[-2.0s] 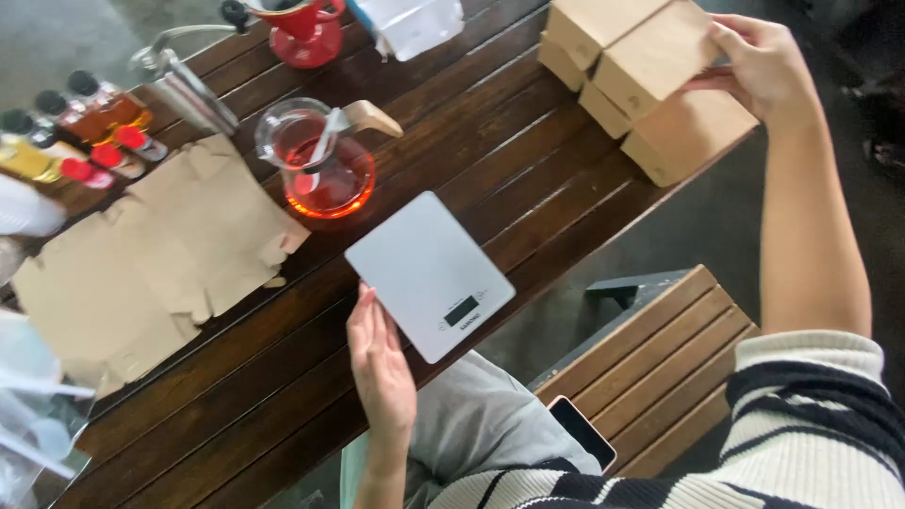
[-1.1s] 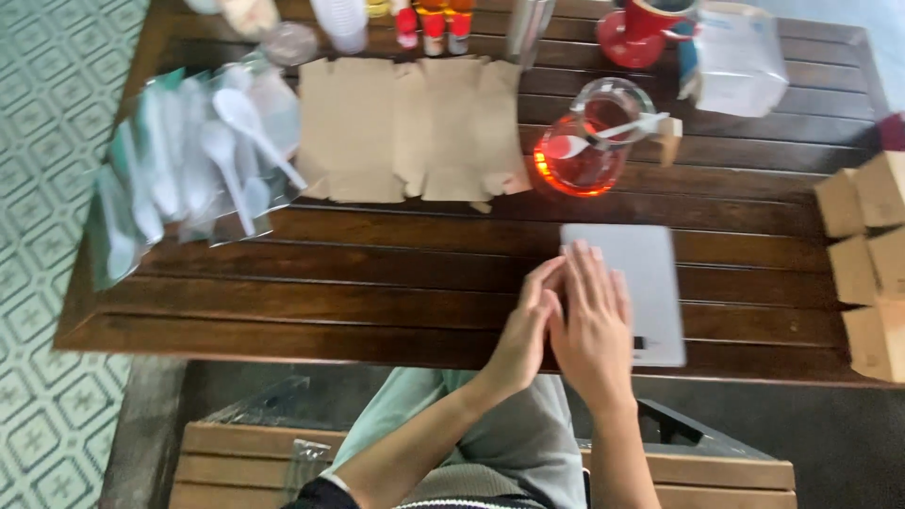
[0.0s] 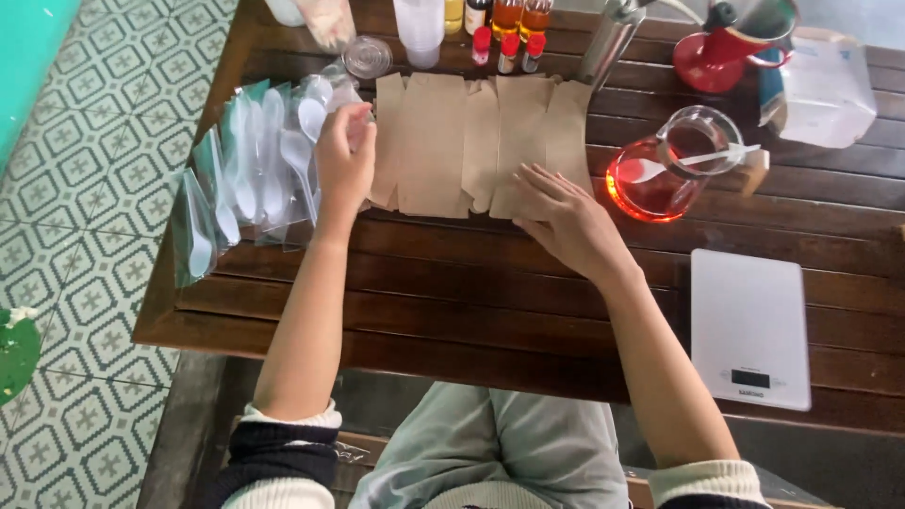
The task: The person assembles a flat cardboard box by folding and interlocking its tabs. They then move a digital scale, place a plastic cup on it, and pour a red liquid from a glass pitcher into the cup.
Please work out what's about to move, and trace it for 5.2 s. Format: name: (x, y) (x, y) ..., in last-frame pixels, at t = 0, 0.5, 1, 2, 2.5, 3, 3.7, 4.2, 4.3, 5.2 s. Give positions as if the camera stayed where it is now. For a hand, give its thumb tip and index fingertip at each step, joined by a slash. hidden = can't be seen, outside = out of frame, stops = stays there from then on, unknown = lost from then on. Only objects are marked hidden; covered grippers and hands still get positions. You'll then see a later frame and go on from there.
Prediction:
flat brown cardboard box blank: (478, 146) (478, 142) (476, 140) (491, 127) (498, 309) (488, 302) (489, 308) (487, 306) (490, 307) (472, 330)
left hand: (369, 124)/(372, 108) (359, 118)/(372, 106) (359, 115)/(368, 112) (366, 122)/(341, 106) (395, 326)/(386, 302) (484, 316)/(487, 261) (450, 318)/(435, 263) (418, 322)/(391, 270) (425, 317)/(397, 271) (433, 254)/(465, 252)
right hand: (517, 220)/(514, 176) (530, 184)/(529, 189) (527, 193)/(525, 198) (537, 225)/(524, 215) (529, 427)/(536, 403) (473, 317)/(493, 266) (538, 319)/(556, 266) (547, 322)/(574, 269) (547, 322)/(576, 269) (521, 455)/(526, 391)

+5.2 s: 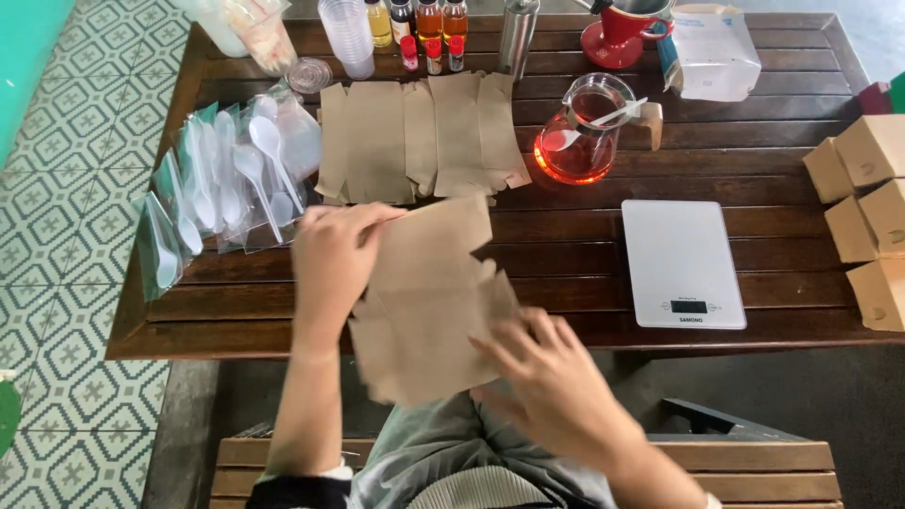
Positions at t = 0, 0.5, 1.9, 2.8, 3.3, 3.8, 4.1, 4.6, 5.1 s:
flat brown cardboard box blank: (427, 300) (429, 318) (451, 333) (455, 334) (453, 330) (455, 307) (452, 297) (446, 302) (450, 312)
left hand: (374, 224)/(400, 217) (419, 231)/(437, 220) (446, 284)/(446, 239) (398, 290)/(380, 242) (493, 354)/(465, 295) (488, 321)/(465, 267) (476, 306)/(456, 261) (489, 393)/(503, 383) (454, 289)/(442, 245)
right hand: (475, 394)/(473, 336) (470, 268)/(450, 216) (455, 291)/(455, 239) (484, 288)/(501, 236) (469, 234)/(467, 231) (472, 223)/(464, 215) (481, 249)/(470, 233) (482, 321)/(467, 302) (461, 302)/(470, 253)

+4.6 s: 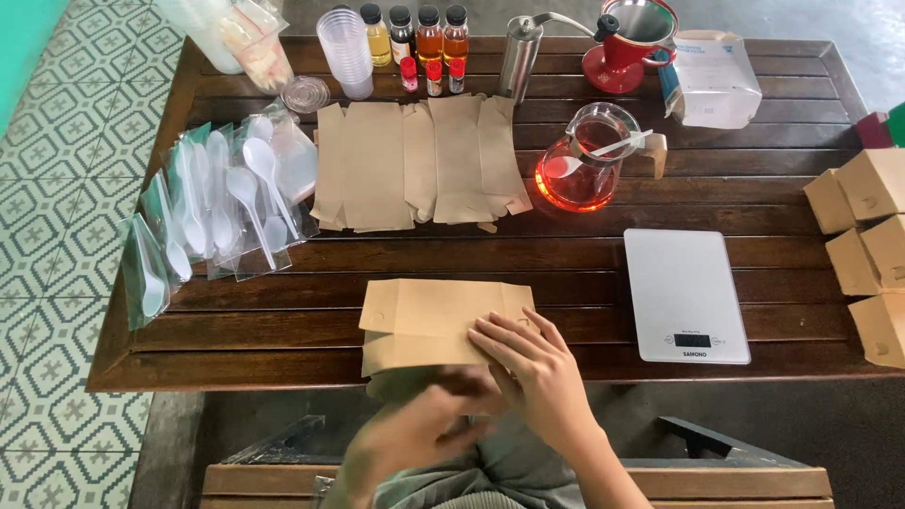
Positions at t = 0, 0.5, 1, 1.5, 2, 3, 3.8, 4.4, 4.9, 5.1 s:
flat brown cardboard box blank: (445, 334) (451, 345) (449, 343) (448, 341) (449, 343) (449, 338) (443, 276) stops
left hand: (490, 430)/(504, 419) (454, 320)/(442, 274) (442, 319)/(444, 273) (444, 336)/(432, 279) (397, 342)/(391, 290) (412, 364)/(416, 344) (451, 414)/(447, 333) (435, 388)/(455, 369) (432, 368)/(429, 355) (427, 358)/(414, 339)
right hand: (483, 354)/(468, 336) (462, 336)/(472, 284) (423, 324)/(438, 263) (446, 337)/(455, 277) (486, 339)/(496, 279) (486, 370)/(476, 339) (464, 390)/(447, 322) (480, 380)/(456, 348) (484, 359)/(483, 350) (482, 348)/(480, 328)

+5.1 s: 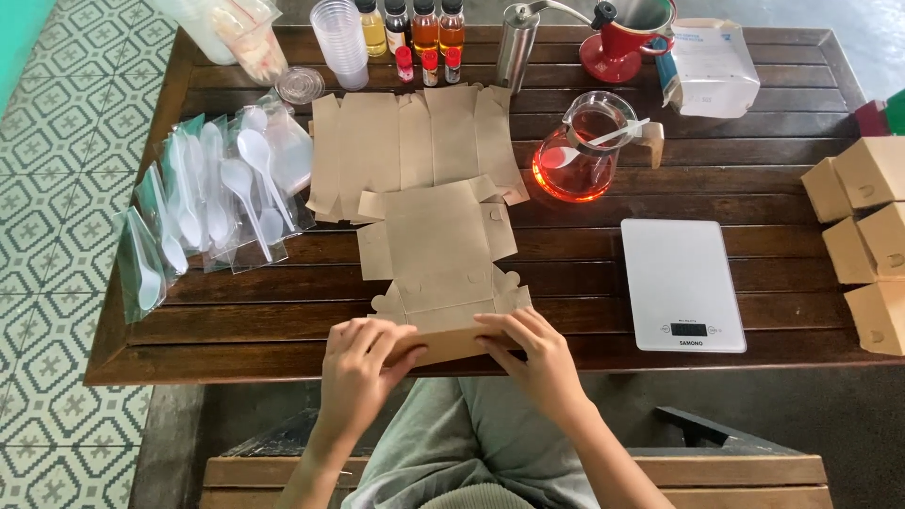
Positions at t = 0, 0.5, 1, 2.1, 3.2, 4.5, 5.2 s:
flat brown cardboard box blank: (441, 273) (438, 272) (441, 272) (445, 288) (446, 278) (503, 297) (508, 316)
left hand: (426, 350)/(413, 331) (451, 349)/(430, 298) (468, 350)/(449, 297) (425, 385)/(425, 380) (445, 314)/(420, 264) (488, 363)/(487, 294) (465, 372)/(457, 305)
right hand: (481, 340)/(478, 320) (450, 355)/(442, 312) (418, 386)/(430, 313) (523, 368)/(534, 368) (478, 296)/(473, 256) (532, 345)/(556, 289) (548, 366)/(575, 307)

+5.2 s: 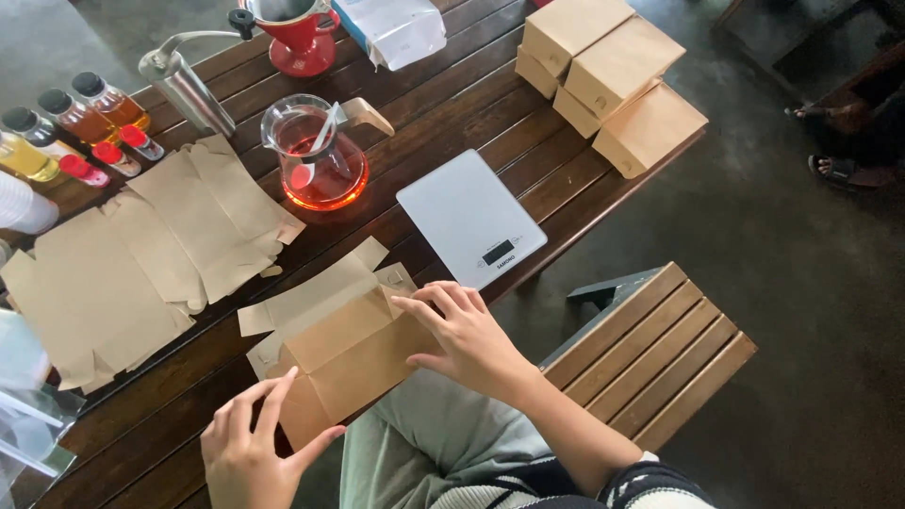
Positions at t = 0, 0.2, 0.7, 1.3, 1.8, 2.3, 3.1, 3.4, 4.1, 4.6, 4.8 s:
flat brown cardboard box blank: (344, 348) (342, 355) (310, 355) (101, 419) (235, 344) (242, 340) (209, 377) (229, 401) (230, 400) stops
left hand: (341, 423)/(290, 373) (341, 426)/(283, 371) (276, 434)/(244, 437) outside (247, 430)/(266, 420) (367, 459)/(305, 376) (294, 398)/(297, 415) (319, 392)/(304, 390) (315, 391)/(257, 373) (299, 386)/(272, 370) (302, 388)/(278, 366)
right hand: (408, 364)/(394, 301) (406, 366)/(385, 313) (394, 347)/(389, 302) (191, 353)/(230, 352) (349, 281)/(321, 289) (338, 320)/(315, 317) (300, 422)/(300, 440) (315, 443)/(298, 480) (300, 381)/(294, 356) (308, 371)/(304, 355) (312, 367)/(309, 353)

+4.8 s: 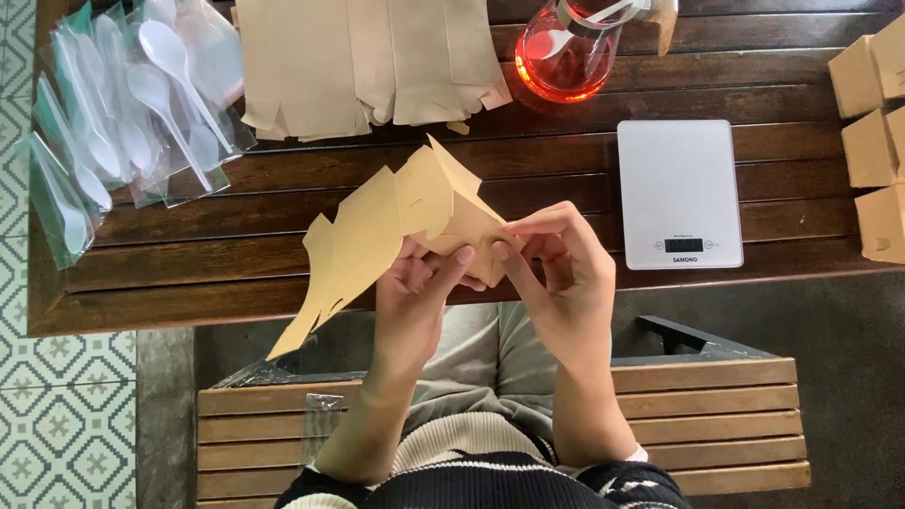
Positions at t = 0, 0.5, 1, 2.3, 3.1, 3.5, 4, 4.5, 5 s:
flat brown cardboard box blank: (413, 229) (418, 229) (419, 230) (365, 304) (418, 262) (423, 262) (424, 258) (414, 259) (403, 266)
left hand: (468, 254)/(456, 220) (467, 254)/(456, 223) (470, 256)/(460, 232) (465, 328)/(442, 302) (454, 273)/(463, 277) (456, 279)/(471, 277) (454, 281)/(448, 278) (450, 275)/(441, 286) (430, 276)/(427, 293)
right hand: (498, 243)/(506, 229) (499, 239)/(509, 230) (491, 246)/(499, 235) (479, 316)/(482, 278) (494, 273)/(472, 295) (507, 281)/(480, 299) (500, 267)/(482, 290) (498, 262)/(468, 287) (474, 280)/(456, 294)

